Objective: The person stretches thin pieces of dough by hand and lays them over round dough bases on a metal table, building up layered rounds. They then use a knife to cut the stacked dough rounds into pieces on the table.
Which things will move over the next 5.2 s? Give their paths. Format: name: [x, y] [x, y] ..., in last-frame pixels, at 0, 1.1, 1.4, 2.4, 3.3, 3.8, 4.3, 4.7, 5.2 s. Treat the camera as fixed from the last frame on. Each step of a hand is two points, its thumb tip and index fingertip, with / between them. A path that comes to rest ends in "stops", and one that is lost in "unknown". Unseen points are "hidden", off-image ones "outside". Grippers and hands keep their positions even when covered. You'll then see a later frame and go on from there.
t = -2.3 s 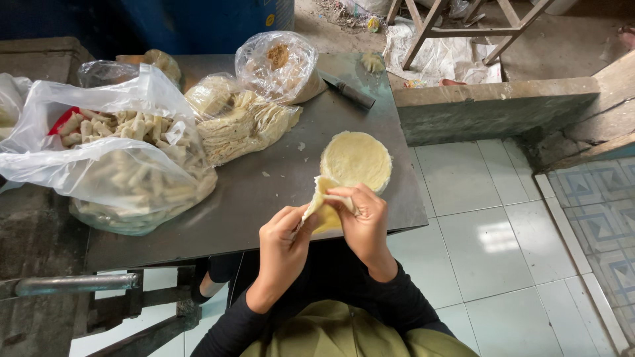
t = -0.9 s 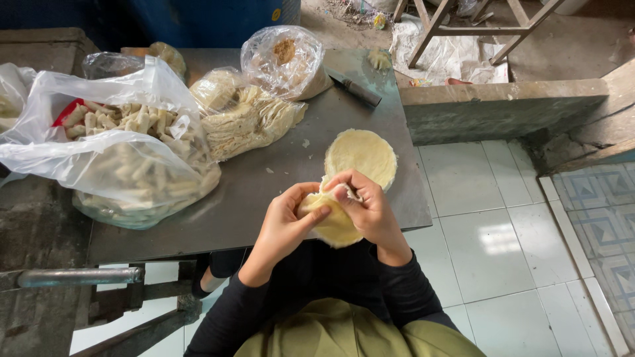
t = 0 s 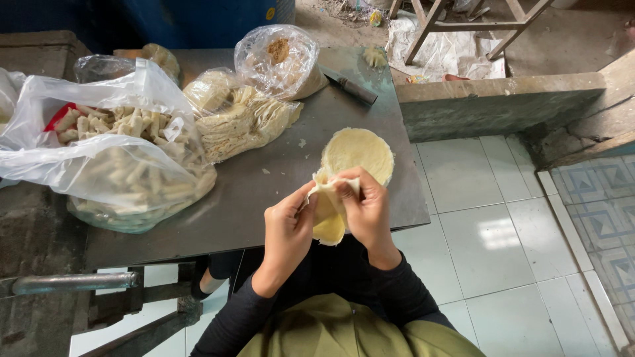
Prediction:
thin bundle of round dough sheets: [328, 208] [250, 187] [250, 187] [250, 187] [250, 187] [250, 187] [250, 191] [256, 208] [291, 198]
thin round dough sheet: hidden [386, 195] [385, 135] [380, 138] [361, 163] [358, 161] [353, 159] stops
left hand: [315, 195]/[313, 178] [348, 227]/[330, 155] [386, 153]/[392, 111] [370, 119]/[370, 109] [331, 168]/[334, 170] [323, 165]/[335, 167] [242, 222]/[236, 212] [292, 242]/[270, 217] [292, 218]/[299, 206]
right hand: [337, 181]/[336, 179] [394, 182]/[384, 176] [394, 135]/[395, 135] [397, 140]/[398, 128] [369, 199]/[358, 188] [362, 198]/[354, 188] [288, 221]/[278, 213] [279, 217]/[275, 215] [303, 230]/[301, 207]

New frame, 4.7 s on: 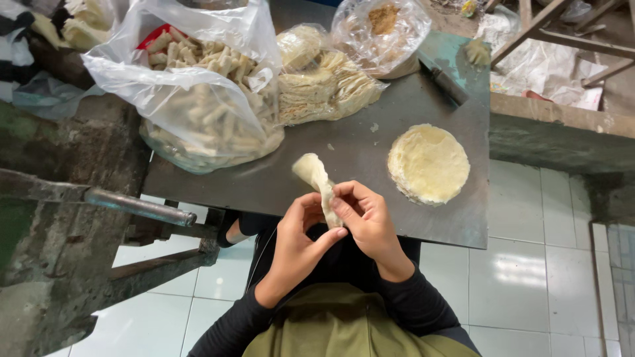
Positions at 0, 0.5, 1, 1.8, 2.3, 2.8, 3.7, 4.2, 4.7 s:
thin bundle of round dough sheets: [319, 185] [358, 185] [364, 185] [376, 221] [338, 207] [304, 206] [363, 178] [365, 181] [370, 184]
thin round dough sheet: hidden hidden hidden hidden [451, 196] [435, 157] [447, 160] stops
left hand: [340, 228]/[324, 196] [346, 204]/[354, 192] [360, 210]/[368, 194] [335, 194]/[363, 190] [310, 187]/[318, 183] [282, 188]/[290, 177] [347, 188]/[363, 174] [374, 202]/[370, 189] [357, 196]/[360, 188]
right hand: [333, 199]/[330, 196] [356, 220]/[362, 196] [372, 218]/[381, 199] [412, 185]/[397, 180] [473, 179]/[466, 183] [405, 171]/[406, 160] [370, 224]/[380, 195] [382, 200]/[376, 196] [390, 196]/[382, 198]

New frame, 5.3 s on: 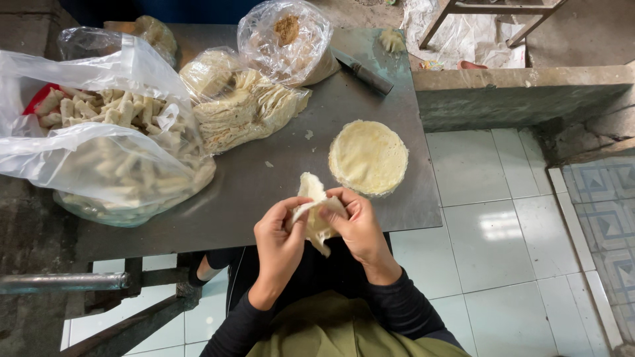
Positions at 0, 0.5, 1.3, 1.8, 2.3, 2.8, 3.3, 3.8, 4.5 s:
thin bundle of round dough sheets: [316, 212] [328, 213] [310, 195] [287, 179] [323, 135] [343, 128] [307, 163] [266, 226] [266, 226]
thin round dough sheet: hidden hidden [346, 189] [401, 166] [402, 206] [410, 190] [422, 190] [394, 176] [369, 157]
left hand: [305, 214]/[304, 203] [317, 208]/[321, 197] [288, 184]/[298, 184] [264, 168]/[268, 166] [348, 207]/[331, 139] [348, 194]/[369, 149] [305, 147]/[313, 140] [381, 154]/[380, 139] [336, 179]/[351, 177]
right hand: [322, 208]/[318, 198] [347, 202]/[332, 184] [361, 176]/[352, 175] [436, 149]/[427, 143] [412, 180]/[409, 178] [438, 166]/[435, 164] [444, 166]/[440, 165] [412, 141]/[406, 142] [399, 188]/[384, 184]

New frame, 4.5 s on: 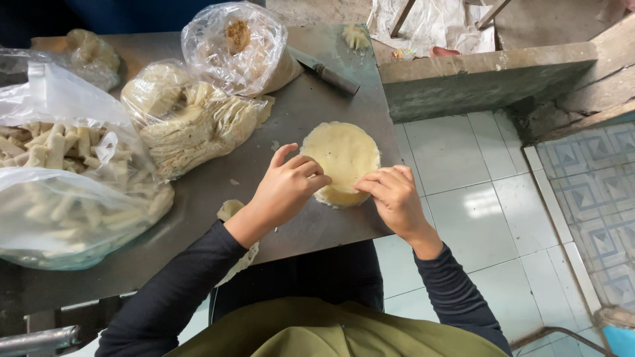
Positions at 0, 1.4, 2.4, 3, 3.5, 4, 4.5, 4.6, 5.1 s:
kitchen knife with dark handle: [323, 72] [323, 72] [323, 72] [323, 72] [323, 72] [326, 67] [360, 173] [356, 175] [358, 178]
thin bundle of round dough sheets: [236, 242] [331, 157] [340, 161] [341, 160] [343, 166] stops
left hand: [310, 186]/[325, 182] [313, 145]/[317, 136] [314, 135]/[317, 127] [335, 192]/[335, 190] [338, 178]/[335, 166] [332, 179]/[324, 174] [313, 170]/[368, 132] [306, 170]/[364, 138] [309, 177]/[357, 148]
right hand: [375, 189]/[359, 187] [352, 134]/[357, 128] [353, 132]/[360, 121] [363, 190]/[356, 186] [358, 116]/[361, 104] [344, 78]/[345, 64] [367, 199]/[367, 171] [362, 199]/[362, 170] [360, 211]/[362, 180]

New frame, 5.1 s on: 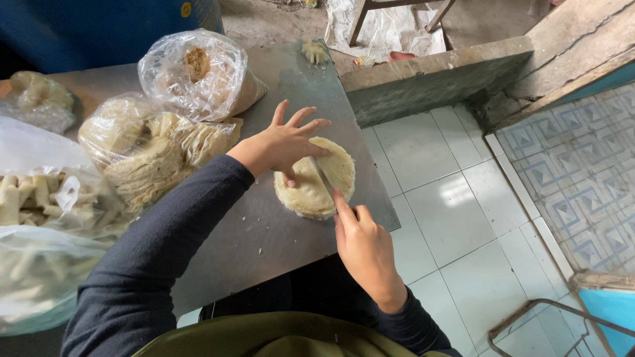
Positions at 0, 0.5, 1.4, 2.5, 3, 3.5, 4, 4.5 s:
kitchen knife with dark handle: [330, 188] [323, 187] [322, 183] [324, 189] [330, 201] [329, 210] [326, 208] [330, 215]
right hand: [337, 219]/[335, 189] [327, 221]/[326, 185] [331, 215]/[326, 181] [338, 229]/[330, 189] [341, 246]/[335, 205] [344, 256]/[335, 212] stops

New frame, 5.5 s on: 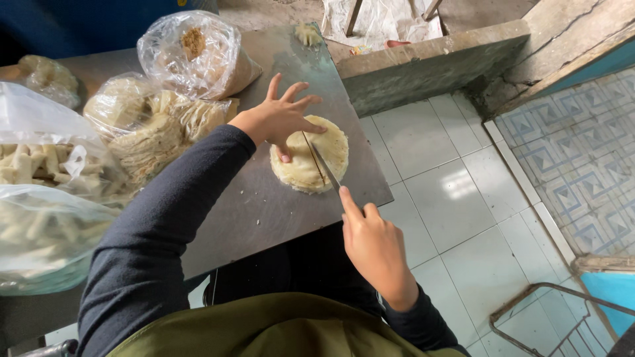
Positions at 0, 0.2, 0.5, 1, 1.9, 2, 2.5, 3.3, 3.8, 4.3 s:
kitchen knife with dark handle: [334, 181] [330, 172] [347, 200] [323, 166] [329, 185] [335, 197] [363, 242] [294, 81] [300, 84] [300, 84]
left hand: [279, 168]/[324, 135] [279, 169]/[324, 135] [281, 171]/[326, 138] [281, 167]/[328, 136] [280, 168]/[324, 135] [280, 167]/[324, 134] [280, 164]/[327, 129] [319, 182]/[318, 165] [314, 183]/[313, 169] [311, 187]/[304, 172]
right hand: [345, 218]/[343, 187] [338, 207]/[336, 176] [357, 242]/[355, 208] [329, 196]/[326, 165] [340, 224]/[335, 191] [346, 238]/[341, 204] [377, 280]/[369, 244] [297, 96]/[296, 73] [333, 145]/[331, 131] [321, 173]/[317, 167]

